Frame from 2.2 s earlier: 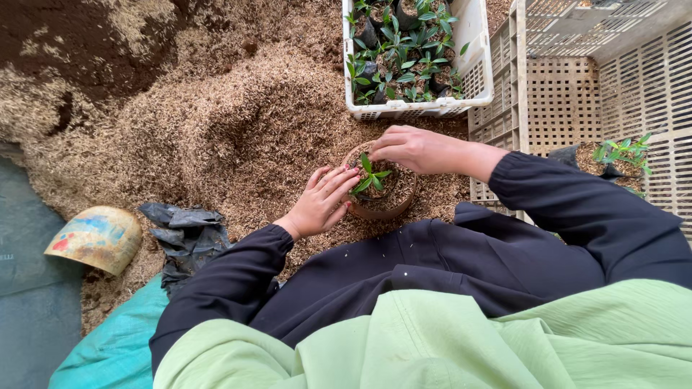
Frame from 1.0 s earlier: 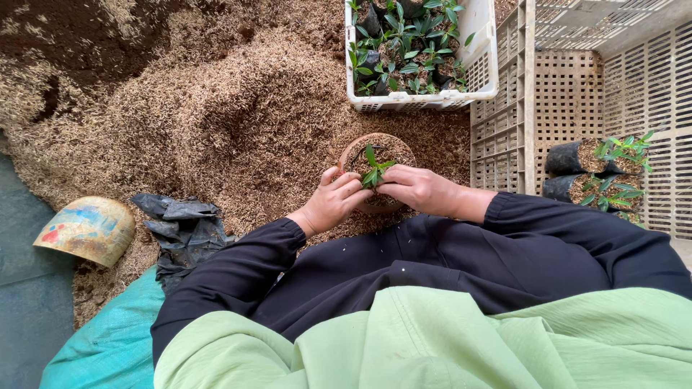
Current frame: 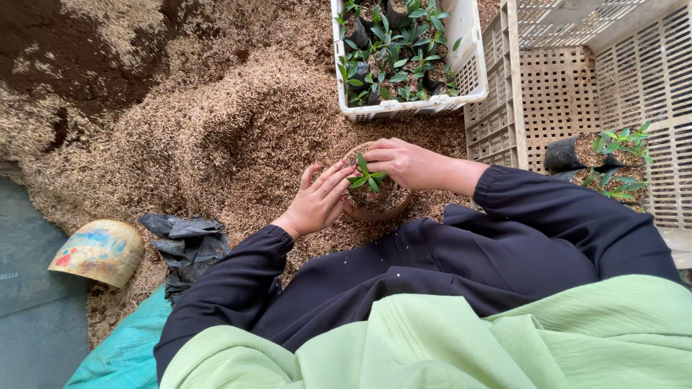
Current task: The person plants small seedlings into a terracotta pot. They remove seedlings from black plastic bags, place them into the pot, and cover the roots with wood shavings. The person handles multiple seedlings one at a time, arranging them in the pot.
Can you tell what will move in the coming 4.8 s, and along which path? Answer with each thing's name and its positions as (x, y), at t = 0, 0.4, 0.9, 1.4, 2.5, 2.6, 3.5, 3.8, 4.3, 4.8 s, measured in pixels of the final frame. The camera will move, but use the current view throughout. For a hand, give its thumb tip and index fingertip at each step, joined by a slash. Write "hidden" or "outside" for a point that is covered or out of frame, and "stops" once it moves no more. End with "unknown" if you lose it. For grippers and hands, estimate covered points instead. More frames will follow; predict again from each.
left hand: (342, 198)/(352, 173) (345, 218)/(358, 199) (354, 207)/(362, 200) (346, 206)/(350, 188) (354, 160)/(362, 153) (349, 159)/(355, 146) (343, 173)/(345, 149) (341, 174)/(349, 149) (345, 208)/(356, 182) (344, 209)/(350, 179)
right hand: (390, 172)/(366, 167) (401, 201)/(382, 193) (389, 203)/(371, 196) (402, 198)/(385, 188) (387, 145)/(373, 136) (401, 170)/(373, 151) (377, 164)/(361, 152) (374, 170)/(361, 162) (400, 182)/(385, 177) (397, 183)/(382, 176)

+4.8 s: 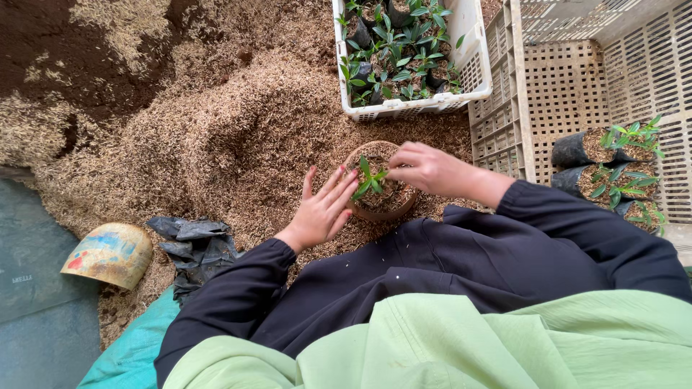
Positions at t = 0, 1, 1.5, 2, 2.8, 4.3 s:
bright green seedling in black polybag: (377, 182) (373, 179) (364, 174) (537, 118) (511, 189) hidden
left hand: (349, 209)/(355, 179) (350, 165)/(348, 151) (335, 148)/(347, 151) (402, 137)/(420, 142) (314, 164)/(327, 168) (251, 223)/(239, 223)
right hand: (402, 182)/(387, 175) (383, 164)/(380, 154) (381, 154)/(389, 160) (576, 116)/(571, 125) (541, 181)/(539, 182) (486, 69)/(501, 59)

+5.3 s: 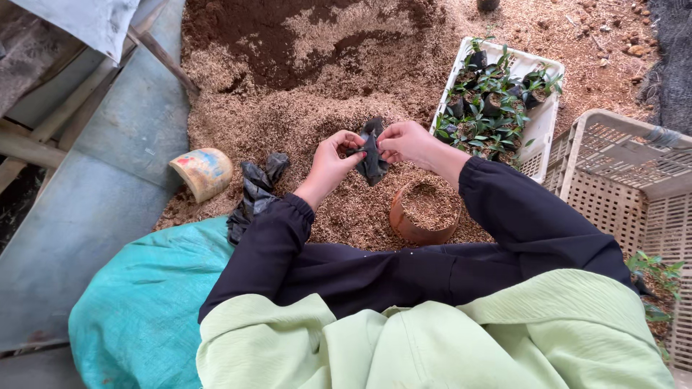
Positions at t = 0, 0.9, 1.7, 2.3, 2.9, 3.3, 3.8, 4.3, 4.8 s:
black plastic polybag: hidden hidden (280, 204) (302, 171) (379, 141) (398, 145) (394, 161) (388, 163) (379, 161)
left hand: (364, 155)/(362, 146) outside (278, 208)/(276, 207) (307, 166)/(294, 164) (351, 127)/(350, 132) (385, 146)/(391, 152) (399, 172)/(385, 155) (383, 167)/(378, 165) (360, 172)/(370, 164)
right hand: (381, 145)/(379, 144) (431, 192)/(419, 188) (478, 187)/(471, 180) (468, 206)/(458, 199) (407, 153)/(406, 140) (410, 152)/(403, 148) (406, 150)/(399, 138) (391, 160)/(398, 144) (395, 157)/(395, 146)

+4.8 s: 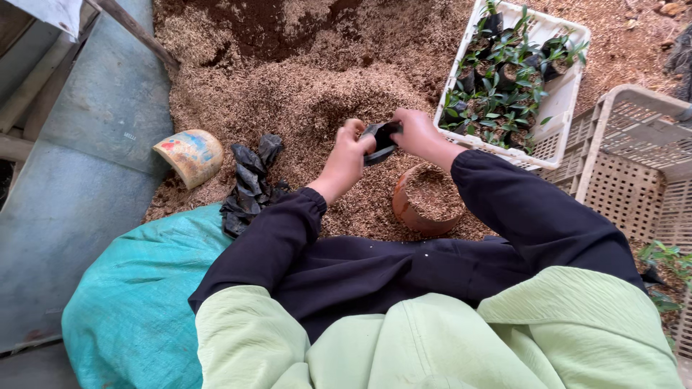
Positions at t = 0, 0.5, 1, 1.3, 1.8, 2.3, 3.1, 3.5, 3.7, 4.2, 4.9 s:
black plastic polybag: (379, 142) (310, 158) (310, 164) (324, 170) (351, 178) (354, 178) (347, 181) (348, 183) (351, 182) (360, 179) (352, 176)
left hand: (360, 155)/(370, 147) (298, 158)/(301, 153) (297, 168)/(303, 156) (308, 169)/(316, 156) (337, 179)/(346, 166) (348, 182)/(352, 164) (345, 191)/(344, 171) (346, 193)/(349, 175) (344, 186)/(344, 175) (345, 179)/(349, 174) (347, 179)/(350, 170)
right hand: (397, 137)/(397, 124) (337, 158)/(340, 161) (316, 199)/(311, 193) (354, 169)/(340, 159) (381, 167)/(385, 140) (364, 149)/(364, 143) (360, 185)/(339, 175) (366, 186)/(359, 179) (371, 171)/(365, 163) (380, 194)/(379, 160) (356, 168)/(354, 150)

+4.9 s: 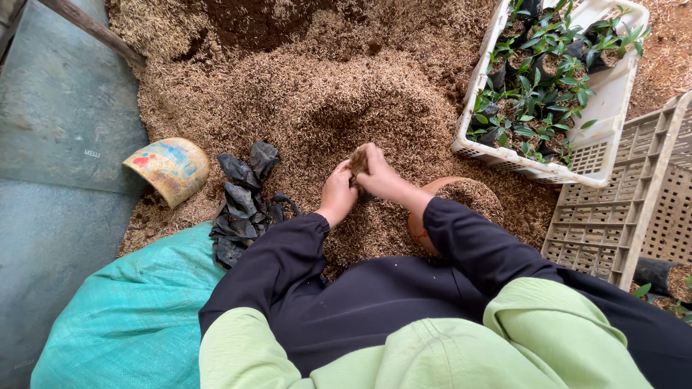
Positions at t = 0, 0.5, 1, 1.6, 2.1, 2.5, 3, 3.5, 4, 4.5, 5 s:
black plastic polybag: (357, 182) (365, 185) (364, 183) (414, 178) (432, 201) (435, 206) (440, 200) (442, 202) (436, 206) (437, 204) (435, 212)
left hand: (351, 185)/(354, 174) (346, 192)/(357, 179) (342, 179)/(348, 167) (390, 175)/(400, 163) (419, 191)/(431, 174) (429, 196)/(444, 184) (430, 189)/(443, 180) (431, 191)/(431, 182) (428, 190)/(425, 177) (435, 170)/(431, 168) (428, 190)/(424, 187)
right hand: (362, 176)/(359, 154) (385, 166)/(377, 166) (387, 194)/(385, 182) (442, 164)/(437, 160) (442, 192)/(437, 172) (440, 223)/(437, 217) (448, 218)/(438, 207) (453, 222)/(441, 217) (458, 215)/(445, 203) (447, 198)/(441, 189) (448, 216)/(441, 207)

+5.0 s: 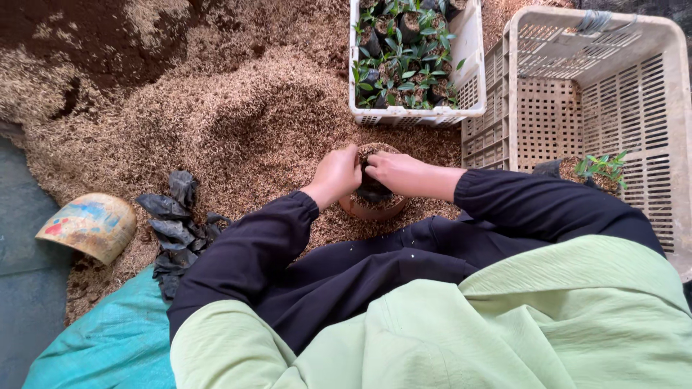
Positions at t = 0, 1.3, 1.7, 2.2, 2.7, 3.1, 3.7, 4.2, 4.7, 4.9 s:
dark-leaved seedling in small black bag: (440, 92) (440, 92) (440, 92) (440, 92) (440, 92) (440, 92) (423, 91) (385, 81) (339, 116) (348, 133)
left hand: (358, 163)/(354, 162) (355, 162)/(356, 152) (353, 174)/(355, 170) (360, 198)/(363, 196) (358, 204)/(360, 202) (357, 214)/(362, 205) (361, 212)/(366, 207) (371, 139)/(358, 103) (357, 103)/(319, 67) (354, 108)/(313, 72)
right hand: (385, 180)/(376, 174) (385, 184)/(375, 180) (383, 187)/(381, 185) (391, 192)/(389, 188) (394, 142)/(384, 142) (417, 96)/(417, 97) (414, 94)/(414, 95) (395, 72)/(393, 77) (354, 98)/(345, 69) (338, 105)/(332, 73)

